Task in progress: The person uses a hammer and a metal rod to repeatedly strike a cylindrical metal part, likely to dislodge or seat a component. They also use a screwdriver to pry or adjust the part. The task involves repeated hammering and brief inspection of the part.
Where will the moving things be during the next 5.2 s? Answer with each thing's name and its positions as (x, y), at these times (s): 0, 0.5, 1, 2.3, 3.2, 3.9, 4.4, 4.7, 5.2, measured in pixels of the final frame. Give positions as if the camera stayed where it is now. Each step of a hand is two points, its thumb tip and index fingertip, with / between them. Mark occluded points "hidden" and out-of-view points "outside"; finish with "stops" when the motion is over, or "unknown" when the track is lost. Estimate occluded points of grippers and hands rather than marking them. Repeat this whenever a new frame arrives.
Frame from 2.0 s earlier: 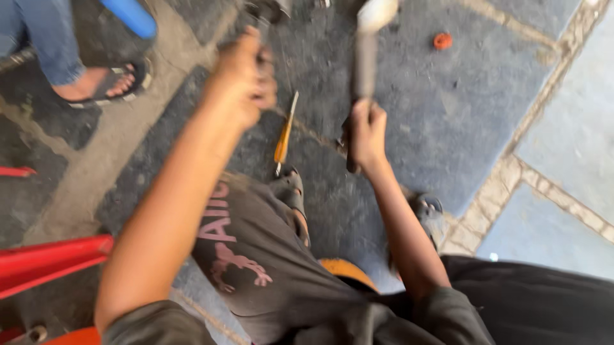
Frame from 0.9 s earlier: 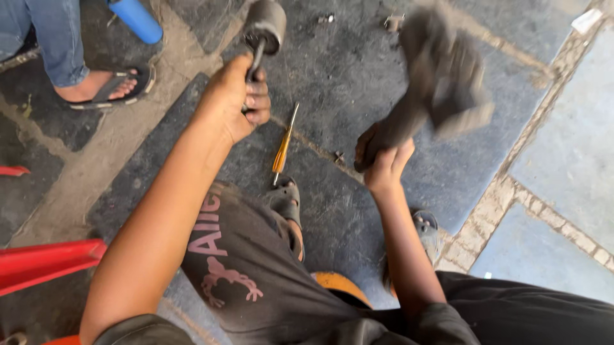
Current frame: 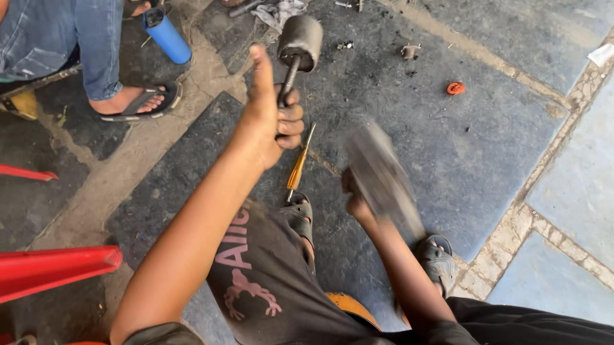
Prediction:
hammer with dark wooden handle: (379, 182) (416, 181) (365, 138) (423, 133) (377, 188) (382, 182) (432, 182) (517, 192) (519, 184)
metal cylinder with protruding rod: (299, 48) (315, 68) (305, 64) (278, 60) (276, 59) (293, 53) (316, 70) (363, 81) (416, 131)
left hand: (250, 49)/(283, 102) (272, 57)/(297, 110) (263, 56)/(287, 103) (265, 85)/(265, 108) (268, 84)/(269, 111) (278, 86)/(281, 116) (299, 104)/(296, 136) (333, 137)/(326, 185) (373, 210)/(376, 221)
right hand: (356, 171)/(350, 171) (392, 190)/(375, 170) (368, 164)/(357, 174) (396, 176)/(375, 169) (359, 153)/(353, 174) (344, 188)/(348, 184) (393, 211)/(373, 177) (462, 245)/(400, 204) (472, 226)/(426, 181)

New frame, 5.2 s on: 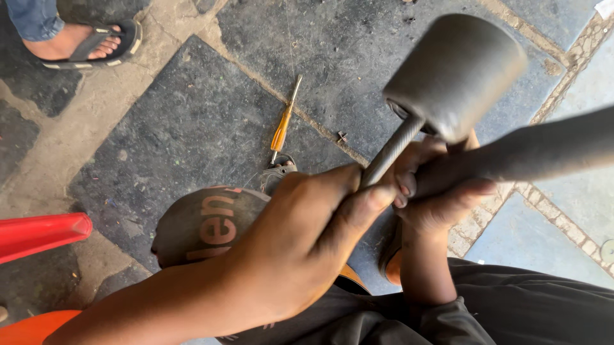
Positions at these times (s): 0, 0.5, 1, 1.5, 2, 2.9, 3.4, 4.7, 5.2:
hammer with dark wooden handle: (542, 153) (538, 129) (542, 183) (569, 177) (447, 89) (383, 141) (348, 130) (355, 116) (350, 145)
metal cylinder with protruding rod: (449, 84) (359, 182) (361, 212) (390, 199) (423, 81) (314, 93) (290, 91) (250, 73) (265, 61)
left hand: (386, 189)/(385, 199) (311, 176)/(322, 151) (323, 161)/(347, 136) (338, 171)/(341, 138) (416, 147)/(378, 100) (306, 76)/(299, 79) (273, 70)/(261, 59) (230, 58)/(226, 61) (254, 47)/(243, 37)
right hand: (486, 200)/(430, 147) (391, 225)/(376, 147) (382, 254)/(384, 173) (412, 236)/(421, 145) (405, 160)/(374, 152) (376, 170)/(354, 183) (367, 162)/(351, 185) (369, 148)/(365, 169) (347, 174)/(359, 174)

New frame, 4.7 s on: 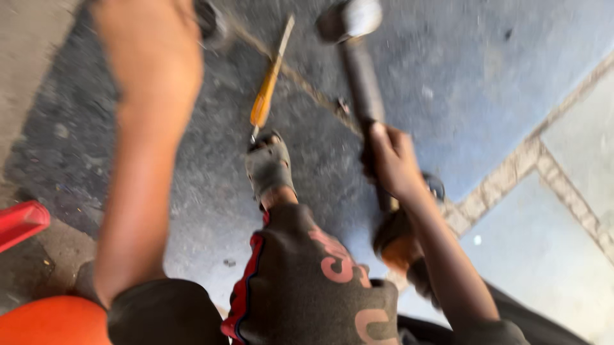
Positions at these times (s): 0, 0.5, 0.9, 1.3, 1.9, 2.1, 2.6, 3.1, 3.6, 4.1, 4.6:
hammer with dark wooden handle: (363, 81) (353, 111) (415, 64) (392, 82) (396, 86) (485, 8) (351, 94) (355, 108) (383, 56) outside (352, 125)
metal cylinder with protruding rod: (211, 25) (233, 6) (279, 31) (270, 16) (265, 16) (279, 35) (251, 36) (236, 18) outside (258, 23) (213, 47)
left hand: outside/(169, 5) outside outside outside (248, 5)/outside outside outside outside outside outside outside
right hand: (378, 129)/(370, 151) (347, 148)/(361, 148) (369, 130)/(382, 135) (388, 148)/(399, 150) (389, 148)/(404, 152) (434, 107)/(448, 116) (378, 152)/(385, 138) (351, 134)/(362, 134) (376, 115)/(381, 119) (417, 91)/(428, 102) (350, 163)/(360, 163)

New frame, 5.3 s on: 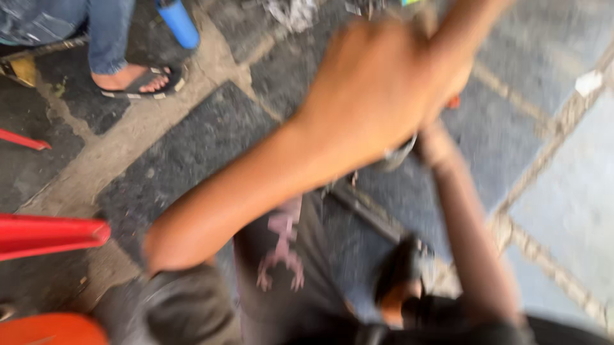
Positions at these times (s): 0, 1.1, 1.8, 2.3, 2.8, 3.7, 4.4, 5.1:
hammer with dark wooden handle: (365, 209) (365, 209) (365, 209) (365, 209) (365, 209) (365, 209) (365, 209) (330, 234)
metal cylinder with protruding rod: (398, 151) (483, 225) (459, 200) (451, 210) (478, 215) (520, 252) (425, 227) (329, 144)
left hand: (450, 70)/(482, 14) (572, 259)/(561, 232) (445, 86)/(436, 109) (447, 103)/(440, 118) (446, 111)/(434, 119) (506, 302)/(534, 258) (522, 236)/(459, 234) (332, 111)/(324, 140)
right hand: (413, 101)/(395, 86) (459, 288)/(436, 201) (457, 257)/(521, 187) (459, 259)/(516, 184) (458, 264)/(574, 208) (496, 328)/(446, 264) (424, 242)/(396, 212) (323, 251)/(331, 241)

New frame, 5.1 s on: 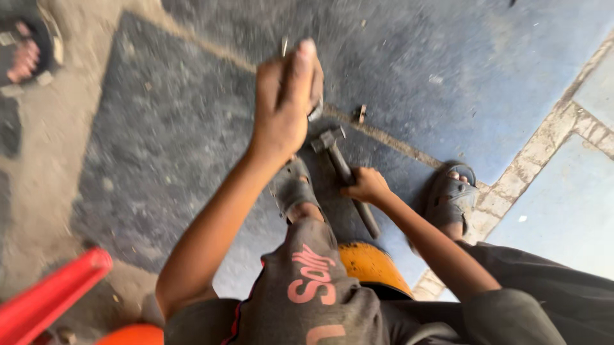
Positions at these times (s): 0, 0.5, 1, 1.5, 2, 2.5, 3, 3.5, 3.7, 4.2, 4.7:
hammer with dark wooden handle: (342, 168) (351, 146) (354, 151) (361, 146) (359, 148) (349, 130) (342, 133) (336, 137) (344, 126) (348, 122) (331, 139)
metal cylinder with protruding rod: (316, 108) (306, 112) (315, 121) (320, 111) (317, 125) (306, 117) (300, 105) (292, 102) (290, 103) (267, 116) (276, 138)
left hand: (304, 49)/(306, 98) (299, 66)/(289, 105) (305, 78)/(301, 110) (306, 64)/(307, 96) (303, 78)/(306, 110) (283, 71)/(290, 101) (272, 72)/(288, 93) (269, 71)/(281, 79) (257, 74)/(275, 89) (189, 136)/(226, 130) (226, 173)/(244, 144)
right hand: (339, 190)/(345, 173) (340, 165)/(349, 155) (338, 165)/(347, 147) (358, 138)/(360, 158) (360, 137)/(364, 165) (359, 130)/(358, 154) (361, 134)/(353, 160) (349, 138)/(347, 167) (363, 129)/(360, 160) (370, 129)/(368, 158) (339, 133)/(339, 132)

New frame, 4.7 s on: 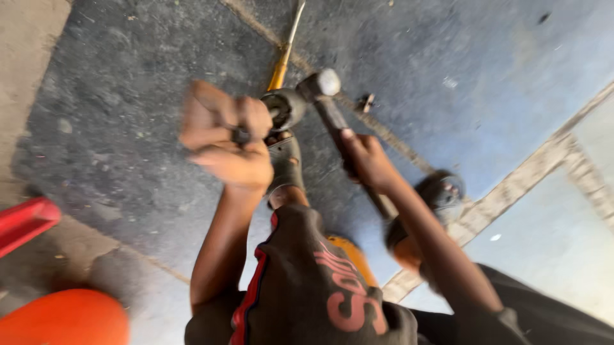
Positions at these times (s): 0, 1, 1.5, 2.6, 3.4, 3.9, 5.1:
hammer with dark wooden handle: (336, 125) (439, 119) (471, 116) (366, 130) (372, 141) (372, 142) (429, 217)
metal cylinder with protruding rod: (282, 109) (270, 69) (269, 81) (268, 118) (306, 115) (295, 131) (380, 122)
left hand: (218, 138)/(242, 109) (172, 103)/(221, 62) (185, 124)/(215, 64) (216, 72)/(250, 74) (317, 56)/(316, 60) (309, 148)/(283, 128) (365, 137)/(430, 105)
right hand: (342, 120)/(340, 120) (395, 130)/(373, 149) (396, 140)/(403, 159) (357, 141)/(371, 158) (360, 156)/(369, 154) (365, 157)/(374, 160) (354, 137)/(369, 79)

